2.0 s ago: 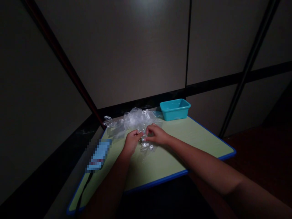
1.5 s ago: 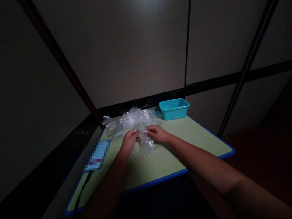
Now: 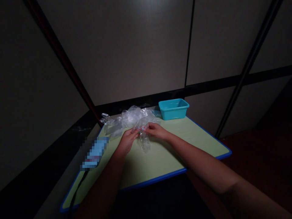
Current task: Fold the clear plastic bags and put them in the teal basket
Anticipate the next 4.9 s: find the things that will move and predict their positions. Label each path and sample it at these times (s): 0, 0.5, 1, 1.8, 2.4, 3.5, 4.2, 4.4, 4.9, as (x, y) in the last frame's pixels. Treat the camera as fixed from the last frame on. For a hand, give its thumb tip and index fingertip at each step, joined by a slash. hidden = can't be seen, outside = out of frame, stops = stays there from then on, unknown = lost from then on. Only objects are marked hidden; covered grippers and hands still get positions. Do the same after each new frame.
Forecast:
clear plastic bag: (144, 139) (143, 135) (142, 137) (141, 140) (150, 138) (152, 143) (151, 145) stops
left hand: (140, 129)/(140, 129) (128, 124)/(129, 129) (136, 128)/(135, 129) (129, 125)/(131, 128) (136, 134)/(133, 127) (142, 130)/(142, 141) (145, 143)/(146, 132) (148, 150)/(149, 136) (146, 140)/(145, 131)
right hand: (143, 129)/(146, 131) (147, 125)/(150, 127) (146, 125)/(151, 128) (146, 124)/(146, 128) (151, 124)/(152, 126) (151, 128)/(152, 130) (155, 129)/(155, 127) (157, 131)/(156, 130) (152, 132)/(151, 132)

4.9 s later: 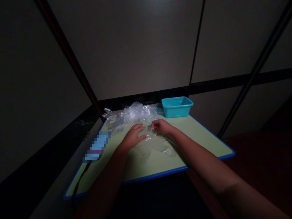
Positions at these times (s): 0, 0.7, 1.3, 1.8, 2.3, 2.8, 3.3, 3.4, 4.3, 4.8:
clear plastic bag: (153, 144) (153, 140) (147, 145) (148, 143) (147, 141) (146, 139) (145, 142) (145, 142) (148, 144) (150, 149)
left hand: (147, 137)/(147, 128) (149, 145)/(144, 132) (142, 137)/(138, 129) (142, 134)/(133, 126) (144, 135)/(136, 126) (143, 135)/(135, 126) (143, 135)/(136, 126) (142, 134)/(135, 126) (144, 142)/(136, 130) (145, 149)/(138, 131)
right hand: (153, 129)/(152, 129) (161, 124)/(161, 125) (145, 142)/(144, 142) (154, 170)/(145, 160) (152, 161)/(145, 146) (150, 127)/(152, 130) (147, 145)/(146, 141) (148, 145)/(147, 144) (155, 130)/(156, 128) (148, 133)/(146, 128)

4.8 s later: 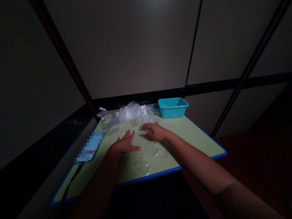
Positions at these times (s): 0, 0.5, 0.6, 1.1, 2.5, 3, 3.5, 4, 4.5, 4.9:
left hand: (141, 150)/(133, 131) (141, 149)/(131, 131) (141, 149)/(130, 131) (141, 148)/(128, 131) (144, 147)/(134, 130) (144, 149)/(134, 130) (143, 146)/(131, 129) (143, 147)/(136, 131) (142, 147)/(132, 130) (143, 145)/(134, 129)
right hand: (144, 133)/(142, 128) (138, 143)/(136, 133) (140, 141)/(138, 131) (145, 133)/(147, 123) (144, 134)/(142, 127) unknown

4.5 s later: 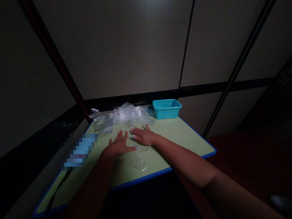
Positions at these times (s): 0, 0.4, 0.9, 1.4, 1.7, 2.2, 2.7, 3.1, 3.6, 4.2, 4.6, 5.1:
left hand: (136, 148)/(127, 131) (138, 147)/(128, 131) (130, 136)/(122, 130) (137, 144)/(123, 130) (135, 140)/(123, 130) (140, 142)/(132, 130) (140, 145)/(130, 131) (140, 145)/(130, 131) (140, 144)/(129, 131) (137, 145)/(128, 131) (138, 145)/(127, 130) (139, 143)/(128, 129)
right hand: (133, 137)/(130, 132) (138, 131)/(137, 127) (131, 142)/(128, 136) (139, 133)/(137, 128) (141, 132)/(139, 126) (139, 127)/(136, 123) (137, 133)/(135, 129) (141, 130)/(139, 126) (142, 129)/(141, 123) (131, 142)/(128, 134) (134, 141)/(132, 133) (153, 133)/(152, 126)

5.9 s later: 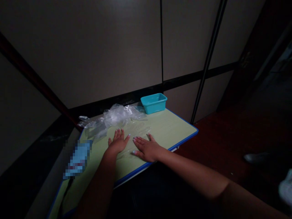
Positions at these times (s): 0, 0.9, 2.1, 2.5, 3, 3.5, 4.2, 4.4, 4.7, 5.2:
right hand: (133, 153)/(132, 140) (150, 143)/(149, 132) (149, 138)/(148, 127) (131, 163)/(130, 147) unknown

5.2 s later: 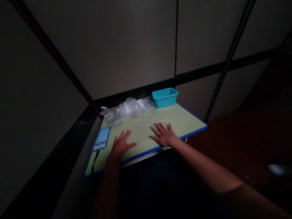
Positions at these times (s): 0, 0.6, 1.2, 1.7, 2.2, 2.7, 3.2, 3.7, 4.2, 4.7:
right hand: (151, 135)/(151, 126) (129, 138)/(131, 131) (143, 134)/(144, 125) unknown

